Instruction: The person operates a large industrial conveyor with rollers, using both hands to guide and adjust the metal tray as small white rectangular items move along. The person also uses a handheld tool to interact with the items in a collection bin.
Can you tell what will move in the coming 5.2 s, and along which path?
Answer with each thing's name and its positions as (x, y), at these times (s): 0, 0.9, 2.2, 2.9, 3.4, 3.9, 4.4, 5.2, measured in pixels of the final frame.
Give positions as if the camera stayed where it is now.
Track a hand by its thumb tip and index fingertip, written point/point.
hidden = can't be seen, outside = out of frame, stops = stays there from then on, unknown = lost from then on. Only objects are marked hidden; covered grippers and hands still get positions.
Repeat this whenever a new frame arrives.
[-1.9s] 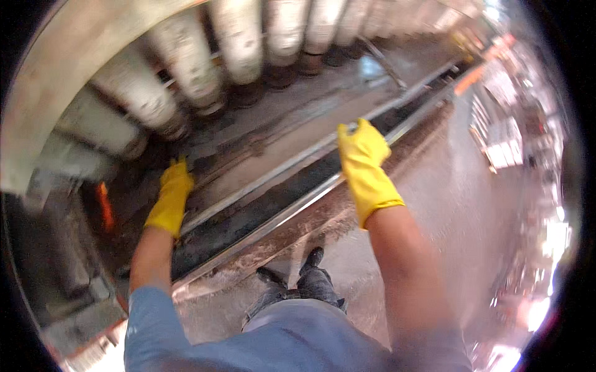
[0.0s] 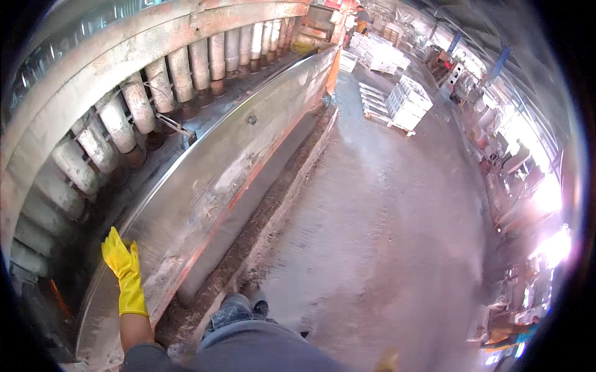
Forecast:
left hand: (131, 242)/(112, 226) (197, 171)/(184, 154) (240, 127)/(228, 111) (300, 81)/(299, 67) (309, 72)/(308, 60) (302, 68)/(301, 59) (300, 72)/(300, 63) (338, 74)/(333, 74)
right hand: (374, 327)/(375, 323) (349, 238)/(351, 237) (370, 178)/(370, 180) (380, 177)/(380, 181) (382, 160)/(382, 162) (383, 105)/(383, 108) (380, 112)/(380, 116) (382, 96)/(383, 96)

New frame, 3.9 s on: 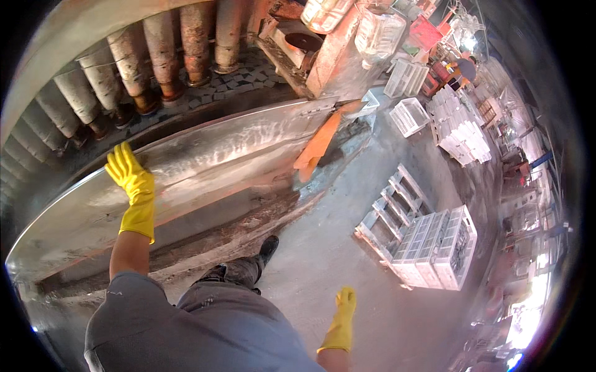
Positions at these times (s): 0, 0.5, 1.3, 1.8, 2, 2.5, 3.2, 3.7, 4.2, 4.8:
corded handheld tool with long metal tube: hidden hidden outside outside outside outside outside outside (335, 25) (387, 77)
orange plastic flap: hidden hidden (315, 57) (315, 57) (315, 57) (315, 57) (295, 49) stops
left hand: (141, 158)/(123, 142) (129, 169)/(113, 156) (329, 157)/(320, 152) (348, 81)/(338, 73) (331, 60)/(321, 52) (294, 61)/(274, 61) (305, 62)/(291, 60) (306, 59)/(292, 58) (304, 59)/(291, 60) (304, 63)/(291, 65)
right hand: (344, 292)/(345, 289) (342, 284)/(339, 285) (402, 230)/(401, 232) (400, 223)/(400, 227) (416, 207)/(414, 209) (414, 155)/(412, 159) (332, 25)/(326, 28) outside (346, 19)/(339, 28) (394, 64)/(396, 70)

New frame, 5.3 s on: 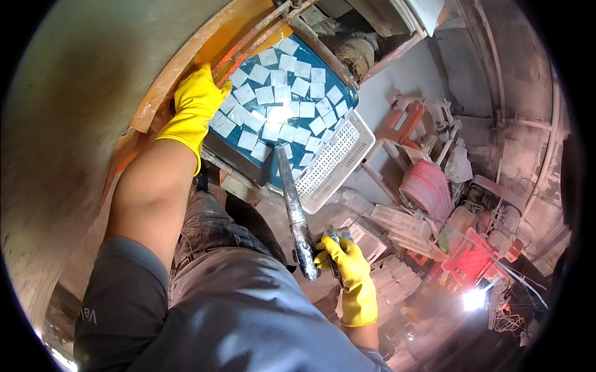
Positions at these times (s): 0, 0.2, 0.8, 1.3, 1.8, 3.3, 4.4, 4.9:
corded handheld tool with long metal tube: (301, 232) (300, 231) (297, 232) (293, 235) (291, 239) (267, 251) (252, 255) (249, 255)
orange plastic flap: (235, 39) (237, 37) (234, 37) (231, 36) (229, 35) (222, 38) (220, 35) (218, 35)
right hand: (326, 240)/(321, 247) (326, 236)/(322, 245) (321, 237)/(317, 245) (316, 241)/(312, 250) (313, 246)/(310, 253) (288, 261)/(286, 266) (270, 266)/(266, 271) (268, 267)/(264, 271)

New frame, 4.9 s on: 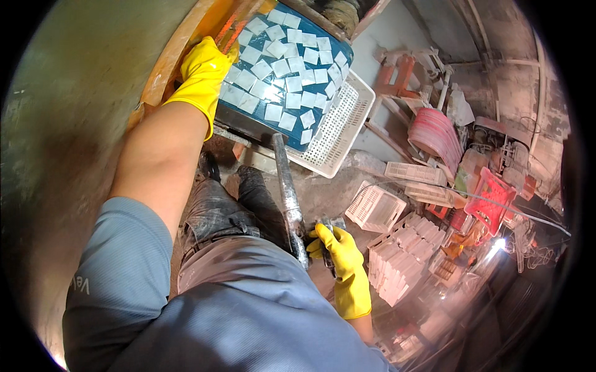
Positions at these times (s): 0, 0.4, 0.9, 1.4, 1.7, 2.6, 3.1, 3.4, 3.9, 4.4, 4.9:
corded handheld tool with long metal tube: (294, 223) (295, 222) (297, 211) (297, 196) (297, 196) (288, 216) (284, 222) (281, 225) (282, 223) (278, 216) (298, 220)
orange plastic flap: (219, 19) (218, 21) (220, 19) (220, 17) (222, 14) (215, 17) (211, 23) (212, 23) (216, 25) (219, 17) outside
left hand: (236, 47)/(212, 44) (236, 44)/(211, 44) (236, 46)/(209, 44) (230, 51)/(207, 45) (231, 52)/(205, 43) (232, 48)/(209, 45) (233, 45)/(209, 41) (236, 45)/(212, 41) (240, 47)/(215, 42) (234, 47)/(212, 41) (215, 48)/(195, 41)
right hand: (319, 228)/(314, 235) (319, 226)/(316, 233) (322, 214)/(318, 224) (324, 198)/(321, 209) (323, 198)/(321, 209) (313, 219)/(311, 227) unknown

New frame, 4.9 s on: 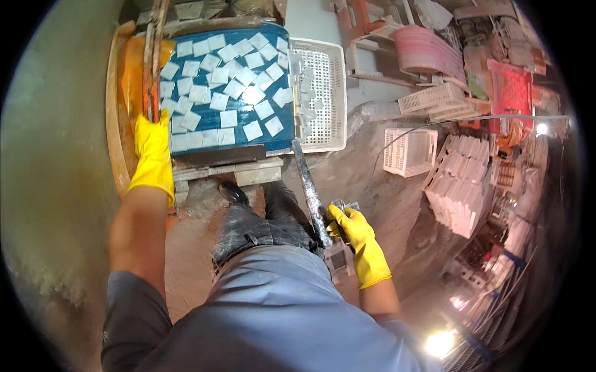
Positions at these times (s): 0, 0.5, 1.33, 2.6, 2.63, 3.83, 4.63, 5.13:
corded handheld tool with long metal tube: (317, 212) (329, 183) outside hidden hidden hidden hidden hidden
left hand: (165, 111)/(149, 115) (164, 110)/(148, 112) (173, 121)/(149, 123) (164, 122)/(144, 119) (164, 121)/(144, 119) (160, 120)/(137, 114) (229, 261)/(220, 263) (298, 277)/(293, 275)
right hand: (331, 207)/(330, 218) (337, 181)/(336, 196) outside (276, 108)/(295, 110) (276, 108)/(295, 110) (275, 102)/(291, 105) (263, 77)/(274, 80) (244, 146)/(249, 134)

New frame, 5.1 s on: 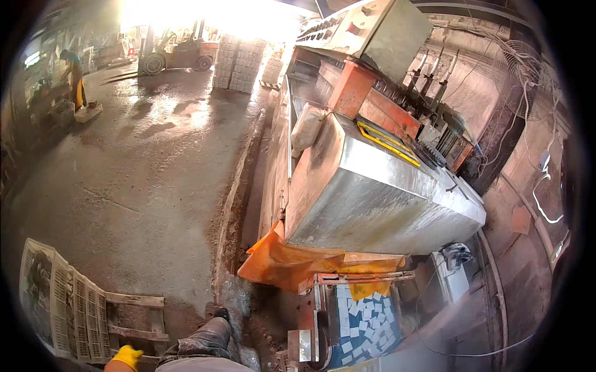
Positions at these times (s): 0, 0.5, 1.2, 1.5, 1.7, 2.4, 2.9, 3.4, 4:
left hand: (140, 354)/(140, 350) (167, 296)/(158, 290) (132, 235)/(126, 233) (143, 195)/(136, 195) (148, 177)/(141, 178) (172, 151)/(167, 154) (215, 117)/(214, 120) (210, 118)/(206, 122) (211, 101)/(208, 102)
right hand: (327, 341)/(330, 345) (278, 327)/(280, 329) (288, 154)/(303, 149) (286, 160)/(301, 155) (286, 149)/(301, 144) (299, 136)/(307, 138) (302, 117)/(307, 117) (289, 101)/(295, 98) (293, 106)/(298, 105)

